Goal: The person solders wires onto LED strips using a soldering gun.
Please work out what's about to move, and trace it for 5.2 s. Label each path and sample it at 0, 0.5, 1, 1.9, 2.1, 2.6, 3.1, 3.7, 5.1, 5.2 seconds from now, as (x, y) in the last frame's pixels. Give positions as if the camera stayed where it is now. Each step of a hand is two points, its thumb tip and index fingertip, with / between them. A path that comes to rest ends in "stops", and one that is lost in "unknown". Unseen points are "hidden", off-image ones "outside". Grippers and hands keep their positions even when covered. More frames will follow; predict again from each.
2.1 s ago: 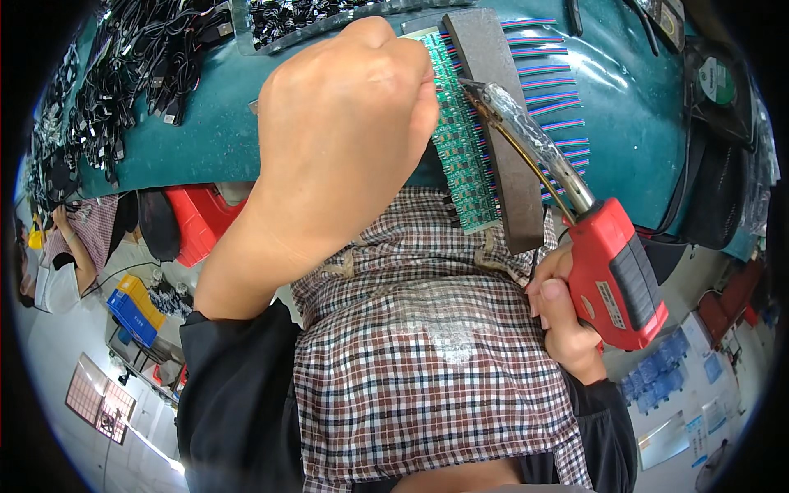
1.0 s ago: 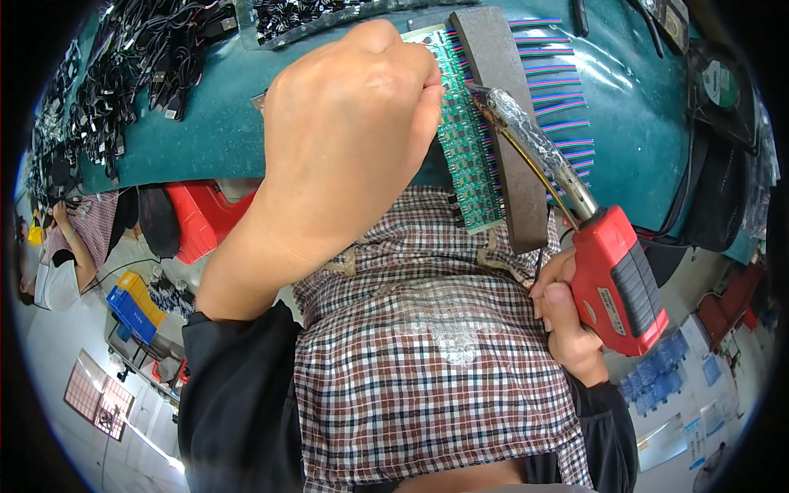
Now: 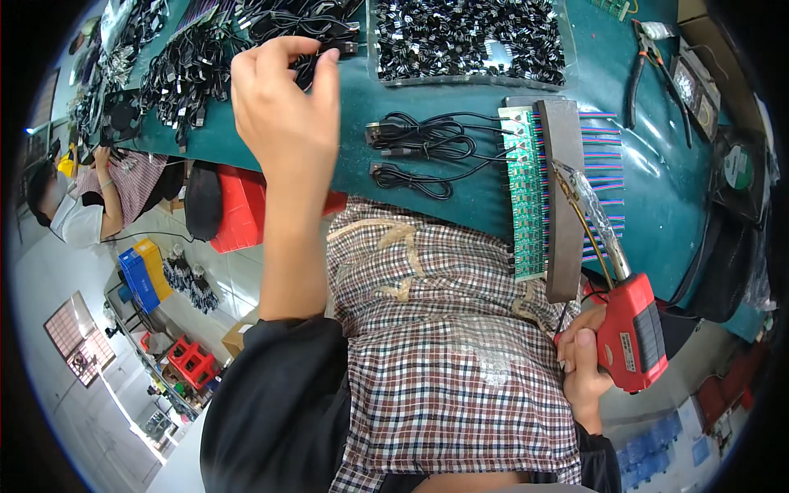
red soldering gun: (629, 308) (629, 308) (641, 304) (626, 245) (678, 265) (693, 268) (662, 259) (680, 296) (619, 313) (623, 323)
coiled black USB cable: (308, 59) (300, 62) (361, 138) (513, 261) (502, 250) (515, 266) (515, 273) (464, 177) (496, 176) (496, 176)
left hand: (336, 60)/(315, 53) (312, 48)/(314, 46) (386, 95)/(398, 87) (538, 274)/(532, 274) (536, 266)/(531, 268) (553, 284)/(545, 282) (548, 291)/(539, 290) (509, 179)/(495, 178) (524, 163)/(514, 164) (524, 163)/(515, 165)
right hand: (580, 329)/(579, 335) (578, 329)/(578, 338) (583, 325)/(587, 328) (551, 273)/(573, 255) (580, 278)/(598, 270) (597, 281)/(630, 269) (565, 290)/(581, 276) (607, 302)/(631, 285) (566, 339)/(578, 340) (567, 341)/(580, 342)

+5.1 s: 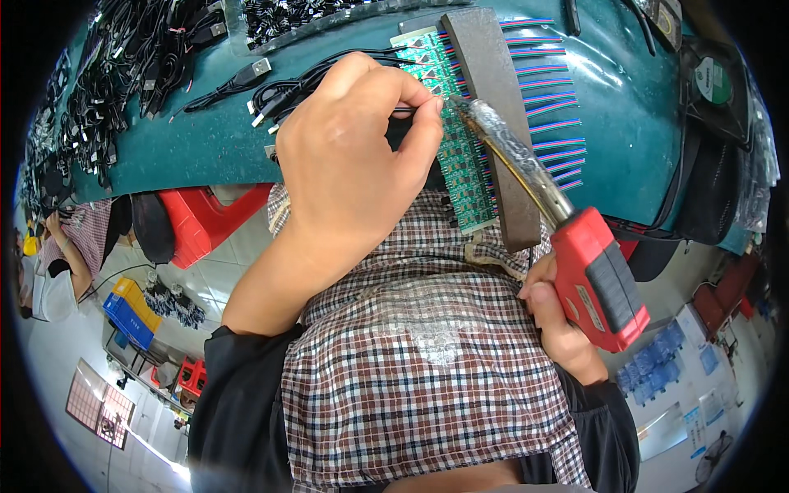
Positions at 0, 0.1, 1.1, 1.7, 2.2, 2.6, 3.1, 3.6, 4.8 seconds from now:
red soldering gun: (588, 254) (595, 264) (588, 271) (596, 277) (599, 275) (608, 273) (607, 270) (612, 279) (661, 205)
coiled black USB cable: (399, 123) (400, 123) (407, 107) hidden hidden hidden (322, 154) stops
coiled black USB cable: (227, 89) (227, 89) (227, 89) (227, 89) (227, 89) (227, 89) (227, 89) (224, 85) (476, 238)
left hand: (431, 100)/(417, 104) (431, 100)/(418, 105) (419, 103)/(420, 95) (428, 105)/(429, 97) (430, 105)/(429, 100) (409, 122)/(413, 107) (214, 103)/(206, 87) (231, 111)/(224, 71) (507, 250)/(508, 235)
right hand: (530, 290)/(544, 290) (532, 291)/(547, 290) (522, 305)/(528, 285) (524, 310)/(532, 289) (536, 304)/(544, 295) (541, 302)/(552, 280) (546, 296)/(557, 269) (547, 298)/(562, 271) (529, 239)/(587, 198)

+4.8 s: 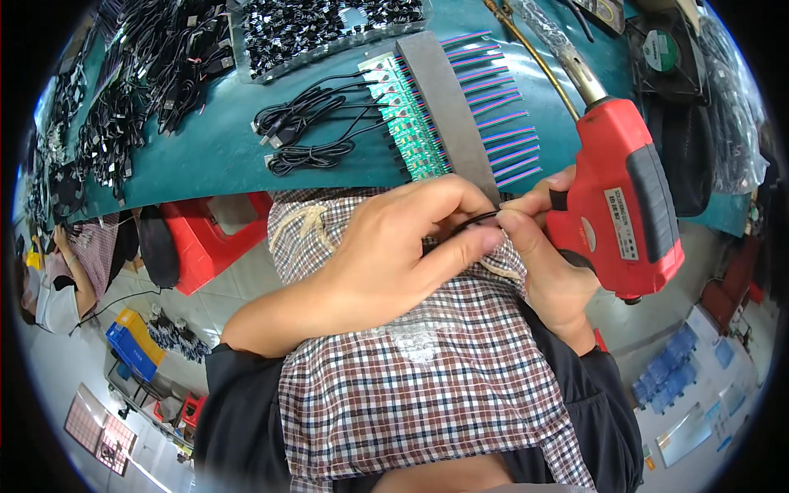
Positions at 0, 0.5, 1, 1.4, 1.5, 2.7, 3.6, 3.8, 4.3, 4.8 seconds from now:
red soldering gun: (616, 163) (650, 157) (588, 138) (606, 150) (607, 154) (612, 175) (564, 237) (563, 236) (575, 245) (569, 253)
coiled black USB cable: (454, 230) (419, 210) (433, 212) (432, 216) (426, 211) (367, 169) (376, 147) stops
left hand: (479, 231)/(478, 217) (470, 194)/(463, 196) (477, 201)/(470, 195) (477, 200)/(462, 194) (476, 195)/(462, 189) (400, 151)/(399, 148) (386, 125)/(384, 127) (388, 124)/(384, 126) (388, 126)/(384, 127) (392, 130)/(389, 129)
right hand: (498, 219)/(544, 172) (538, 182)/(582, 158) (497, 200)/(529, 156) (499, 199)/(539, 168) (500, 201)/(537, 171) (510, 222)/(541, 186) (515, 277)/(520, 275) (513, 275)/(521, 277) (519, 282)/(533, 284) (512, 297)/(514, 276)

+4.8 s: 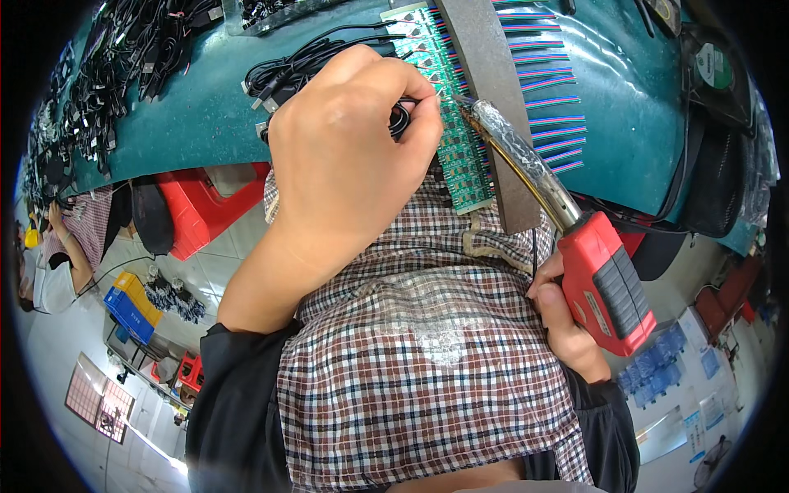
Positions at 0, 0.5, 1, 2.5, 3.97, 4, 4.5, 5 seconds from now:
red soldering gun: (594, 256) (594, 253) (606, 259) (613, 253) (647, 192) (642, 190) (610, 182) (610, 176)
coiled black USB cable: (399, 117) (406, 122) (413, 121) (356, 137) stops
coiled black USB cable: hidden hidden hidden (185, 58) (438, 203) (438, 201) (441, 211) (442, 217)
left hand: (416, 98)/(414, 96) (418, 99)/(414, 99) (420, 101)/(416, 98) (203, 52)/(180, 51) (490, 221)/(476, 212) (492, 214)/(478, 208) (493, 224)/(484, 211) (482, 225)/(479, 211)
right hand: (528, 294)/(533, 273) (530, 291)/(540, 277) (540, 288)/(555, 289) (555, 277)/(559, 283) (520, 238)/(544, 211) (513, 239)/(536, 212) (506, 231)/(544, 191) (499, 225)/(521, 199)

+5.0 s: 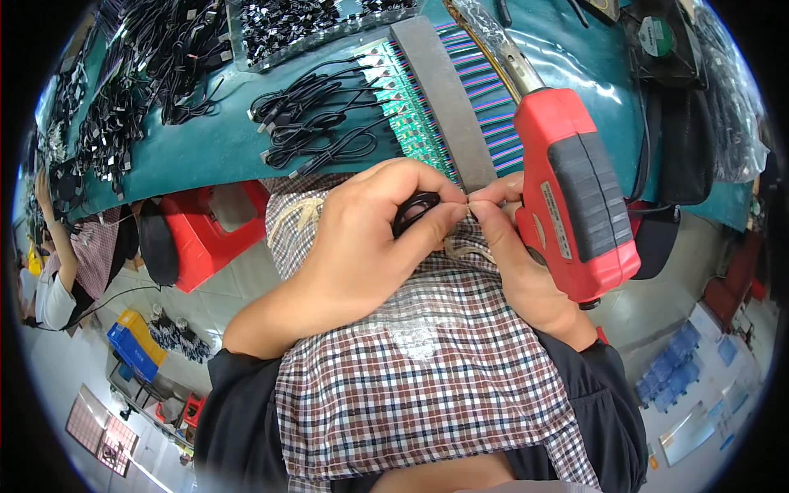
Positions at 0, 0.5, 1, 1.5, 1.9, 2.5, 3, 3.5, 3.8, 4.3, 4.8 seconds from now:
red soldering gun: (563, 154) (608, 225) (574, 246) (563, 236) (571, 239) (580, 247) (570, 249) (565, 246) (583, 250) (598, 243) (596, 238)
coiled black USB cable: (417, 210) (373, 141) (380, 139) (386, 140) (385, 141) (385, 136) (388, 124) (394, 121) (396, 119) (377, 127) (359, 136)
left hand: (453, 213)/(449, 201) (400, 131)/(392, 128) (404, 123)/(393, 123) (403, 124)/(390, 127) (394, 126)/(387, 127) (394, 122)/(384, 122) (402, 121)/(396, 113) (396, 116)/(385, 115) (399, 117)/(389, 114) (401, 125)/(395, 116) (220, 89)/(210, 82)
right hand: (471, 216)/(487, 189) (529, 251)/(538, 232) (512, 286)/(514, 269) (507, 284)/(507, 265) (512, 281)/(522, 275) (522, 281)/(537, 278) (512, 294)/(515, 269) (509, 291)/(511, 267) (525, 286)/(540, 283) (536, 280)/(547, 268) (541, 273)/(547, 267)

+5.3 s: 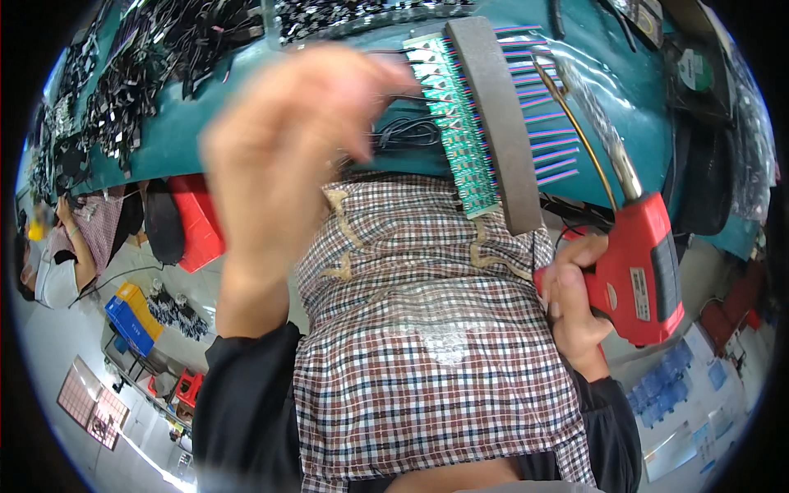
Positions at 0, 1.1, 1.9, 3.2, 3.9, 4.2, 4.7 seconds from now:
red soldering gun: (641, 242) (637, 189) (609, 171) (618, 169) (606, 162) (610, 162) (601, 164)
coiled black USB cable: (345, 129) (397, 204) (434, 210) (458, 227) (424, 215) stops
left hand: (330, 77)/(361, 89) (451, 212)/(450, 201) (497, 213)/(491, 205) (503, 227)/(495, 214) (491, 216)/(481, 213) stops
right hand: (555, 268)/(572, 254) (539, 221)/(552, 209) (508, 227)/(535, 196) (517, 226)/(552, 186) (503, 221)/(534, 184) (505, 220)/(539, 180) (522, 221)/(527, 207)

